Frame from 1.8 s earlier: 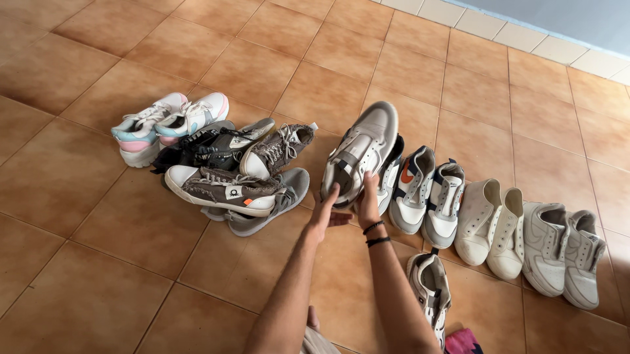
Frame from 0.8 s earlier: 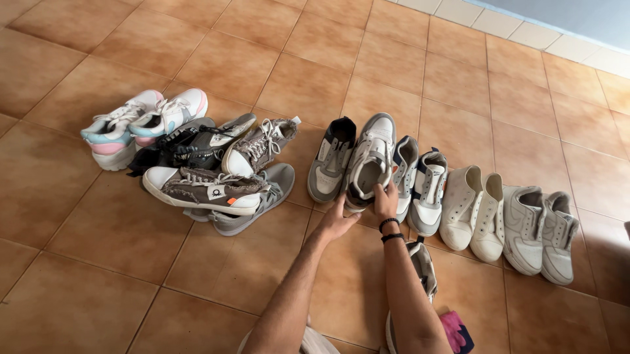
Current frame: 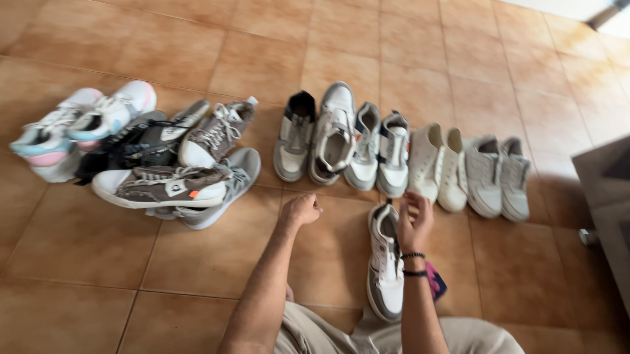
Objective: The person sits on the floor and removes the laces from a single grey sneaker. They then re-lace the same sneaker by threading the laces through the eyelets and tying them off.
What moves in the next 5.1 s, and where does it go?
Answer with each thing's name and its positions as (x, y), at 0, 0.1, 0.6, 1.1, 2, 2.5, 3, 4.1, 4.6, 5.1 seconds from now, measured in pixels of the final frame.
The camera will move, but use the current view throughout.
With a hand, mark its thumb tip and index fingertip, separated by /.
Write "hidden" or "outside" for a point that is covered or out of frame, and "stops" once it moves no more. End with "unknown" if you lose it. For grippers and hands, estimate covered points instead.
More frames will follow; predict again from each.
white and grey laceless sneaker: (385, 262) (385, 262) (365, 274) (362, 263) (259, 142) (287, 128) stops
grey-brown canvas sneaker with white toe cap: (160, 187) (160, 187) (160, 187) (160, 187) (160, 187) (160, 187) (160, 187) (160, 187) (147, 189) (241, 217)
off-white shoelace: (157, 177) (157, 177) (157, 177) (157, 177) (157, 177) (157, 177) (157, 177) (157, 177) (147, 178) (240, 204)
left hand: (321, 211)/(314, 206) (325, 218)/(320, 209) (354, 230)/(339, 225) (329, 247)/(332, 238) (255, 174)/(244, 168) (282, 166)/(269, 152) (290, 166)/(272, 148) (288, 176)/(247, 150) (147, 204)/(134, 202) (171, 208)/(170, 207)
right hand: (401, 204)/(406, 196) (405, 221)/(411, 216) (365, 249)/(361, 240) (413, 261)/(418, 263) (268, 197)/(284, 174) (290, 163)/(298, 156) (285, 184)/(302, 164) (283, 213)/(289, 196) (179, 212)/(177, 181) (275, 250)/(280, 243)

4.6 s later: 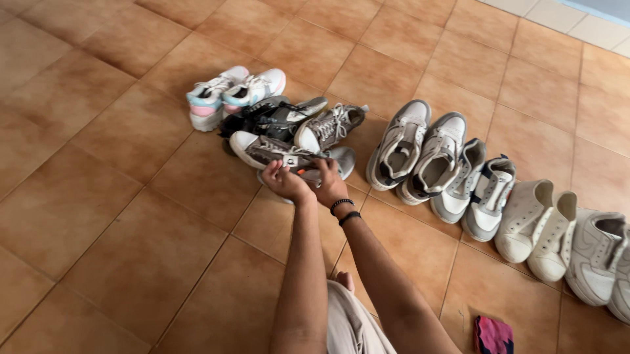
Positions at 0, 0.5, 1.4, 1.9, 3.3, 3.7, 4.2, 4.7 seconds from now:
grey-brown canvas sneaker with white toe cap: (279, 157) (346, 206) (429, 283) (436, 295) stops
off-white shoelace: (277, 148) (343, 195) (427, 275) (432, 284) (430, 277) (431, 276) (434, 277) (437, 279)
left hand: (282, 169)/(274, 164) (301, 178)/(295, 177) (412, 295)/(400, 272) (439, 290)/(437, 286) (443, 288)/(442, 283) (442, 282)/(439, 280) (448, 290)/(444, 287) (452, 292)/(452, 288)
right hand: (307, 183)/(314, 158) (381, 243)/(390, 238) (447, 323)/(477, 301) (482, 305)/(482, 300) (460, 298)/(460, 289) (459, 297)/(459, 291) (458, 297)/(460, 291) (459, 297)/(464, 292)

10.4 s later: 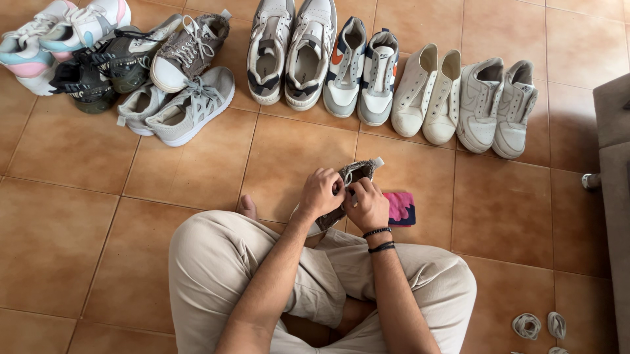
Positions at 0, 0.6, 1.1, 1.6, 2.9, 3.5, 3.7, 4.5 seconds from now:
left hand: (342, 186)/(336, 187) (341, 184)/(337, 185) (342, 188)/(337, 188) (342, 183)/(337, 185) (342, 183)/(337, 184) (340, 180)/(335, 179) (335, 174)/(332, 178) (342, 187)/(335, 181)
right hand: (347, 193)/(350, 189) (351, 189)/(352, 188) (347, 191)/(350, 190) (351, 186)/(352, 185) (356, 186)/(358, 183) (361, 183)/(363, 180) (369, 180)/(370, 178) (350, 189)/(356, 184)

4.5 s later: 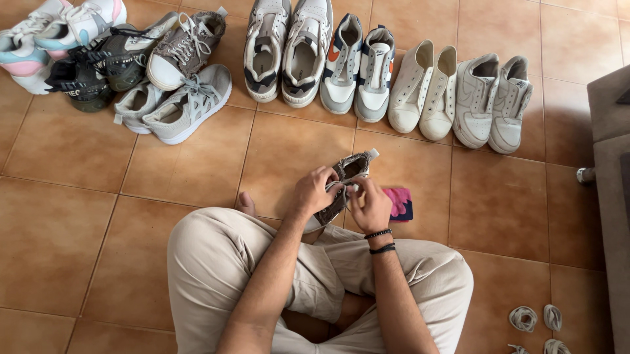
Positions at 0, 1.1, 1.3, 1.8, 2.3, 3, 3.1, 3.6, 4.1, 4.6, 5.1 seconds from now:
grey-brown canvas sneaker with white toe cap: (335, 194) (348, 193) (348, 193) (348, 191) (338, 195) (325, 195) stops
off-white shoelace: (342, 187) (364, 182) (358, 184) (346, 185) (339, 190) (327, 189) (328, 190) (327, 191) (328, 187) (329, 185) (331, 182)
left hand: (341, 185)/(333, 179) (313, 159)/(315, 165) (266, 150)/(276, 149) (341, 191)/(342, 170) (334, 197)/(323, 192) (325, 179)/(325, 178) (324, 181)/(324, 179) (322, 186)/(328, 175) (319, 175)/(317, 171) (328, 180)/(327, 176) (327, 171)/(324, 170)
right hand: (349, 187)/(354, 181) (464, 186)/(461, 186) (447, 181)/(447, 179) (364, 188)/(357, 172) (348, 192)/(351, 166) (336, 195)/(338, 179) (337, 196)/(339, 181) (342, 191)/(333, 186) (344, 190)/(337, 186) (338, 192)/(339, 182) (340, 193)/(342, 189)

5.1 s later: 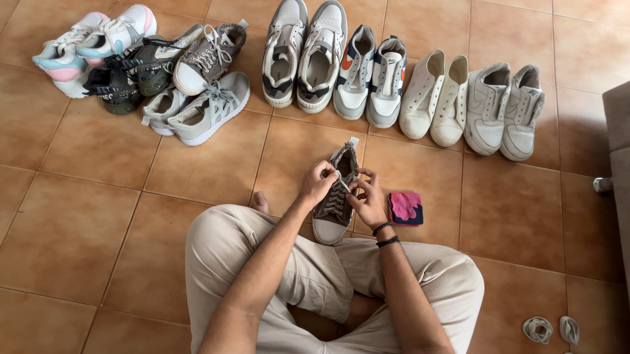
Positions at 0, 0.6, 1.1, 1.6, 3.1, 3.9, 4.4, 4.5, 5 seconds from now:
off-white shoelace: (341, 185) (338, 187) (336, 188) (327, 183) (332, 190) stops
left hand: (337, 174)/(333, 174) (328, 162)/(323, 167) (312, 183)/(305, 181) (262, 162)/(255, 159) (333, 184)/(330, 183) (326, 187)/(326, 191) (336, 209)/(332, 208) (333, 194)/(328, 199) (335, 212)/(335, 214)
right hand: (349, 195)/(351, 191) (449, 182)/(440, 194) (447, 186)/(446, 191) (461, 187)/(459, 192) (349, 198)/(341, 184) (349, 203)/(344, 185) (342, 198)/(340, 201) (342, 198)/(340, 202) (343, 198)/(337, 206)

